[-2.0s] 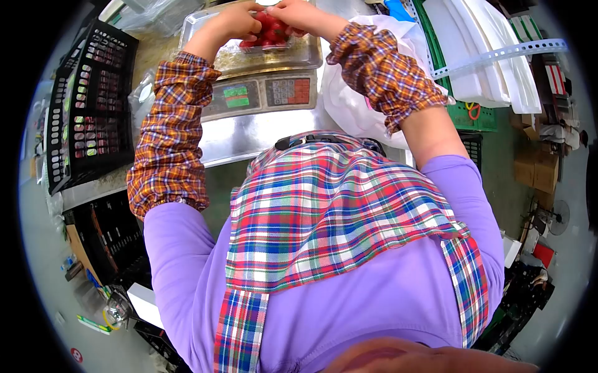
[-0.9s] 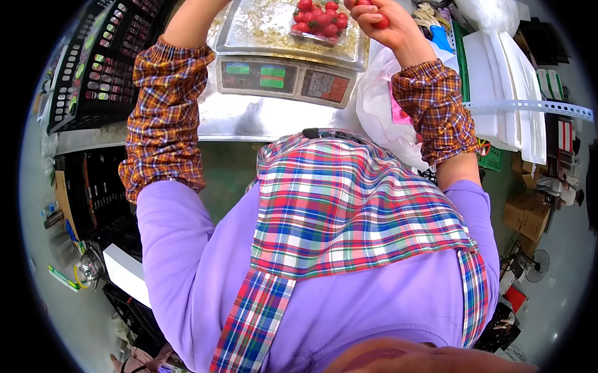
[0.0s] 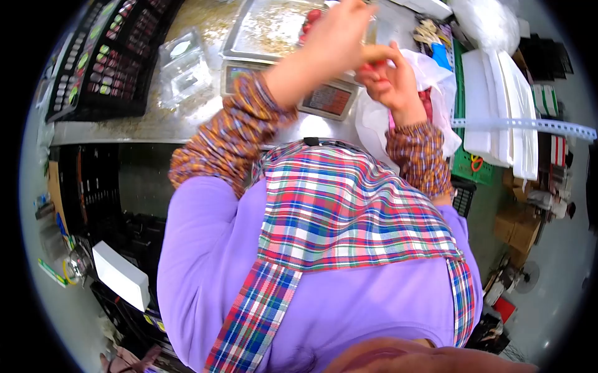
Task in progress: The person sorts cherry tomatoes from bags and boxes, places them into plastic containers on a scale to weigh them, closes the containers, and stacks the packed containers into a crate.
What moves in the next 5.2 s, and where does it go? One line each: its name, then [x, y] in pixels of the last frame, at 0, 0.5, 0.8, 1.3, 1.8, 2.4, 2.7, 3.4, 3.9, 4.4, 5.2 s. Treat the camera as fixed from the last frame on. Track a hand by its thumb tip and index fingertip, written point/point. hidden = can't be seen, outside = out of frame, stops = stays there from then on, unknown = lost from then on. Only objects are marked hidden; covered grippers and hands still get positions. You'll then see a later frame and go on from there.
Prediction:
clear plastic clamshell container: [313, 26] [313, 26] [313, 26] [313, 26] [313, 26] [313, 26] [313, 26] [313, 26] [313, 26] [313, 26] [355, 34]
left hand: [387, 48]/[383, 16] [376, 115]/[378, 102] [345, 98]/[346, 88] [351, 35]/[340, 24] [381, 101]/[386, 79] [344, 102]/[348, 95] [322, 46]/[325, 38] [347, 33]/[352, 24] [348, 36]/[349, 27] [336, 20]/[336, 16] [338, 1]/outside
right hand: [390, 44]/[367, 52] [398, 119]/[401, 112] [396, 114]/[396, 108] [404, 104]/[411, 96] [381, 94]/[373, 86] [369, 30]/[373, 24] [360, 41]/[365, 32] [367, 46]/[368, 35] [383, 35]/[380, 31] [366, 26]/[369, 16] [382, 30]/[391, 23]

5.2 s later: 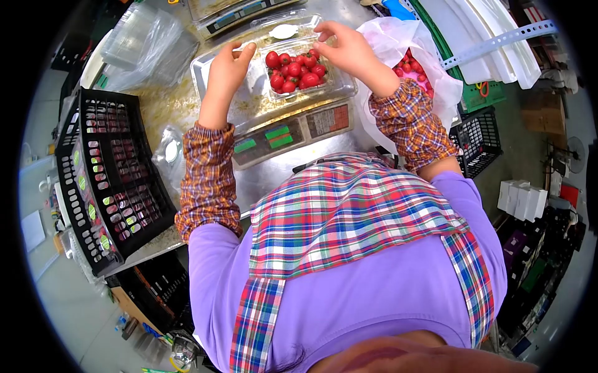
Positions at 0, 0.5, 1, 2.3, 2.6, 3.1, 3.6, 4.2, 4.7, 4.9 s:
clear plastic clamshell container: [294, 68] [295, 70] [290, 72] [107, 241] [107, 242] hidden hidden hidden hidden hidden
clear plastic clamshell container: [171, 157] [171, 157] [171, 157] [171, 157] [171, 157] [171, 157] [171, 157] [188, 177] [203, 67] [254, 72]
left hand: [256, 45]/[243, 44] [268, 71]/[257, 52] [261, 95]/[252, 80] [97, 240]/[106, 249] [101, 244]/[106, 245] [115, 246]/[112, 248] [105, 207]/[100, 204] [197, 191]/[192, 190] [232, 114]/[227, 108] [283, 99]/[280, 83]
right hand: [315, 45]/[318, 29] [347, 53]/[349, 47] [321, 84]/[322, 76] [299, 108]/[293, 102] [302, 114]/[296, 109] [305, 115]/[299, 110] [310, 118]/[304, 114] [385, 100]/[385, 95] [393, 97]/[392, 92] [395, 96]/[395, 94]

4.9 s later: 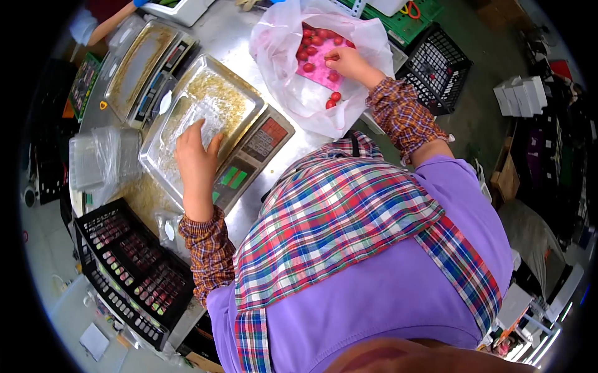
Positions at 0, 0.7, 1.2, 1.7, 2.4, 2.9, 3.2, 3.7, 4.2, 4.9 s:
handful of cherry tomatoes: hidden hidden hidden hidden [299, 61] [318, 91] [321, 104] [310, 101] [264, 109] [190, 122]
handful of cherry tomatoes: hidden hidden hidden hidden hidden [343, 85] [342, 96] [344, 89] [307, 81] [189, 105]
left hand: [213, 133]/[202, 121] [337, 106]/[337, 100] [335, 73]/[324, 71] [322, 64]/[317, 51] [317, 71]/[310, 67] [337, 75]/[344, 84] [345, 86]/[354, 95] [328, 83]/[342, 92] [267, 84]/[284, 80] [173, 108]/[172, 101]
right hand: [327, 63]/[327, 61] [346, 86]/[352, 91] [339, 113]/[344, 107] [343, 68]/[344, 70] [342, 68]/[346, 67] [346, 76]/[341, 78] [342, 84]/[338, 78] [351, 71]/[340, 83] [311, 62]/[300, 58] [191, 101]/[188, 101]

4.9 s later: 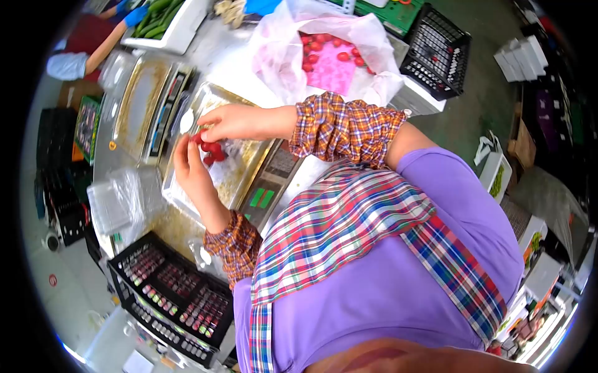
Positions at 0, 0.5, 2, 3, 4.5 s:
handful of cherry tomatoes: [205, 138] [220, 134] stops
handful of cherry tomatoes: hidden hidden [321, 47] [335, 63] hidden
left hand: [189, 145]/[186, 137] [278, 142]/[270, 125] [322, 64]/[307, 41] [327, 70]/[313, 53] [332, 72]/[327, 61]
right hand: [206, 135]/[203, 135] [335, 60]/[331, 58] [325, 45]/[315, 35] [326, 60]/[308, 51] [317, 56]/[304, 70]

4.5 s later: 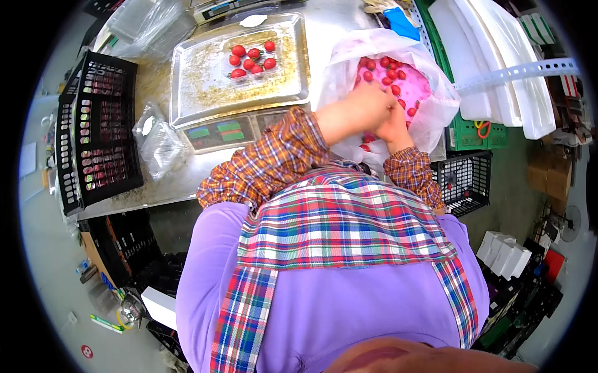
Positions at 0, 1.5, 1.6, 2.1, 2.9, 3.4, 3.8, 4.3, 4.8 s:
handful of cherry tomatoes: hidden [382, 100] [371, 88] [253, 55] [263, 58] stops
red cherry tomato: hidden [265, 69] [262, 74] [244, 101] [257, 111] [264, 112] [277, 113] [299, 123] [258, 63]
left hand: [384, 111]/[390, 101] [249, 59]/[272, 72] [243, 64]/[268, 77] [252, 107]/[239, 98] [260, 117]/[248, 101] [264, 121]/[254, 106] [277, 123]/[269, 107] [298, 132]/[289, 117] [262, 73]/[255, 59]
right hand: [387, 90]/[368, 88] [387, 81]/[377, 76] [375, 67]/[365, 62] [249, 62]/[232, 43] [260, 110]/[258, 105] [268, 115]/[263, 107] [281, 105]/[275, 110] [305, 108]/[294, 129] [329, 105]/[322, 98]

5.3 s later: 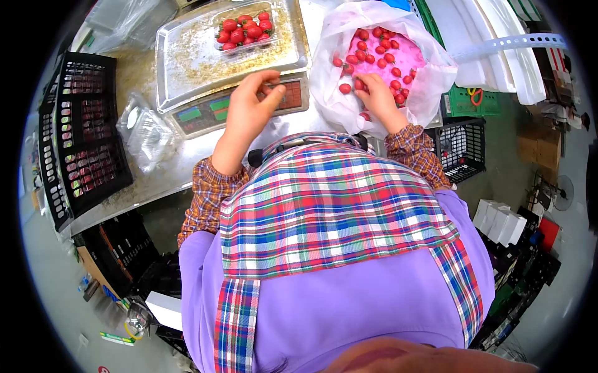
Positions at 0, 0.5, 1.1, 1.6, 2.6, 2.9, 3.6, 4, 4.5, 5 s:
handful of cherry tomatoes: [361, 85] [377, 93] [333, 77] [340, 58] [335, 49] [331, 49] [224, 23] [232, 26] hidden hidden
left hand: [279, 87]/[275, 73] [344, 87]/[346, 81] [320, 80]/[317, 74] [312, 80]/[311, 76] [314, 61]/[310, 62] [331, 75]/[327, 66] [213, 28]/[213, 21] [206, 43]/[204, 36] [252, 92]/[250, 91] [314, 79]/[313, 73]
right hand: [359, 91]/[359, 76] [381, 79]/[374, 76] [328, 84]/[328, 75] [341, 63]/[337, 58] [339, 55]/[336, 48] [335, 59]/[334, 57] [224, 24]/[226, 17] [248, 20]/[228, 16] [350, 54]/[353, 53] [324, 48]/[322, 40]

